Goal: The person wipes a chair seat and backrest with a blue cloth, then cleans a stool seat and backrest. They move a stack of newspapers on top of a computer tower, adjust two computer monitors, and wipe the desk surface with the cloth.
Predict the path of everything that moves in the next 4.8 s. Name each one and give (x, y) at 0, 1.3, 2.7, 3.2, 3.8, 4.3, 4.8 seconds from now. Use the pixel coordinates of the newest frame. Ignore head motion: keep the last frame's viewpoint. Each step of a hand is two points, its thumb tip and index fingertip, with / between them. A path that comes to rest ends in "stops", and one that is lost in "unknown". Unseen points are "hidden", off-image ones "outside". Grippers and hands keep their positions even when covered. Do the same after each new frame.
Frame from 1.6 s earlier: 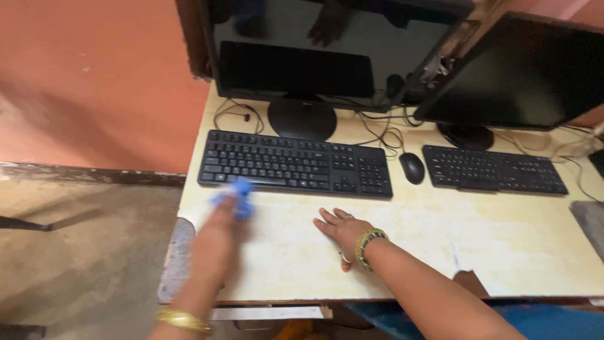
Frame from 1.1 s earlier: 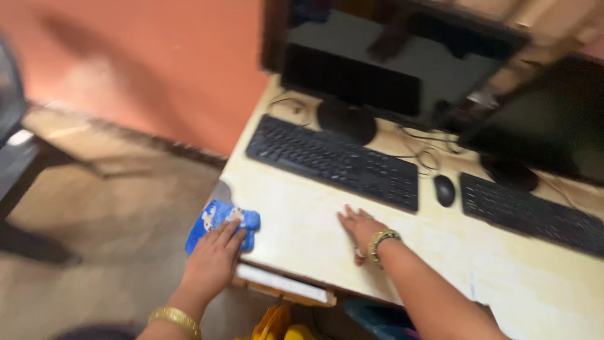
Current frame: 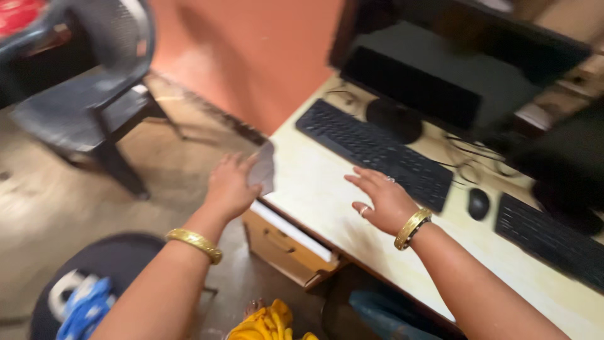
large black keyboard: (374, 155) (389, 224) (382, 244) (382, 244) (382, 244) (382, 244) (359, 222)
black monitor with round base: (444, 68) (444, 68) (446, 150) (438, 162) (428, 174) (433, 176) (318, 44)
left hand: (260, 189)/(252, 160) (324, 181)/(312, 175) (342, 108)/(333, 123) (331, 173)/(332, 177) (373, 224)/(351, 209) (370, 227)/(349, 211) (378, 222)/(385, 208)
right hand: (354, 206)/(347, 176) (463, 296)/(474, 292) outside/(584, 232) (487, 265)/(471, 252) (393, 241)/(416, 246) (398, 247)/(417, 246) (423, 264)/(435, 244)

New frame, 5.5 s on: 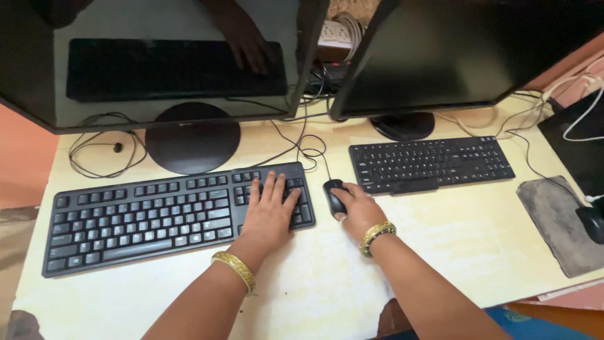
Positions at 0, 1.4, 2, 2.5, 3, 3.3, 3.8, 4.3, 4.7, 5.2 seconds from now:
large black keyboard: (184, 215) outside stops
black wired mouse: (336, 197) (110, 215) stops
slim black keyboard: (431, 164) (431, 164) (282, 160) (247, 176) (249, 188) (255, 191) (285, 181) stops
left hand: (290, 233)/(297, 189) (150, 202)/(119, 198) (228, 169)/(209, 150) (187, 187)/(159, 178) (184, 194)/(145, 181) (268, 192)/(256, 162) (320, 236)/(325, 210) (302, 238)/(309, 209) (264, 195)/(276, 155) (230, 192)/(218, 144)
right hand: (337, 216)/(334, 190) (279, 215)/(284, 190) (365, 162)/(371, 141) (352, 185)/(363, 167) (344, 193)/(365, 171) (375, 225)/(383, 200) (374, 236)/(379, 214) (368, 225)/(375, 203) (360, 186)/(379, 148) (313, 171)/(321, 138)

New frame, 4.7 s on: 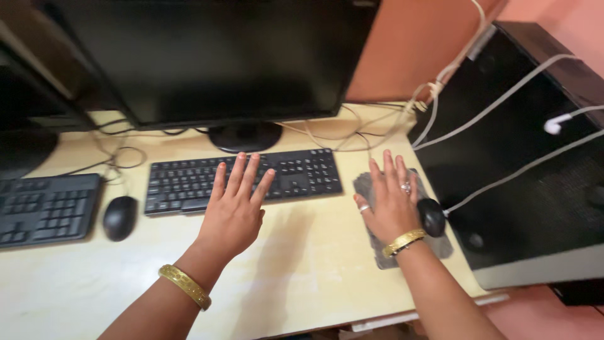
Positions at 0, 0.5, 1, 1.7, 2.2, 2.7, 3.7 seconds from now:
large black keyboard: (33, 212) (33, 212) (96, 213) (111, 203) stops
slim black keyboard: (243, 180) (243, 180) (326, 179) (336, 183) (256, 155) stops
left hand: (260, 209)/(270, 170) (229, 207)/(217, 162) (221, 233)/(175, 212) (201, 227)/(176, 188) (214, 181)/(214, 141) (251, 161)/(259, 125) (219, 159)/(224, 123)
right hand: (357, 199)/(374, 161) (308, 185)/(316, 153) (292, 202)/(317, 188) (326, 199)/(348, 176) (341, 191)/(349, 150) (351, 185)/(365, 146) (315, 166)/(321, 124)

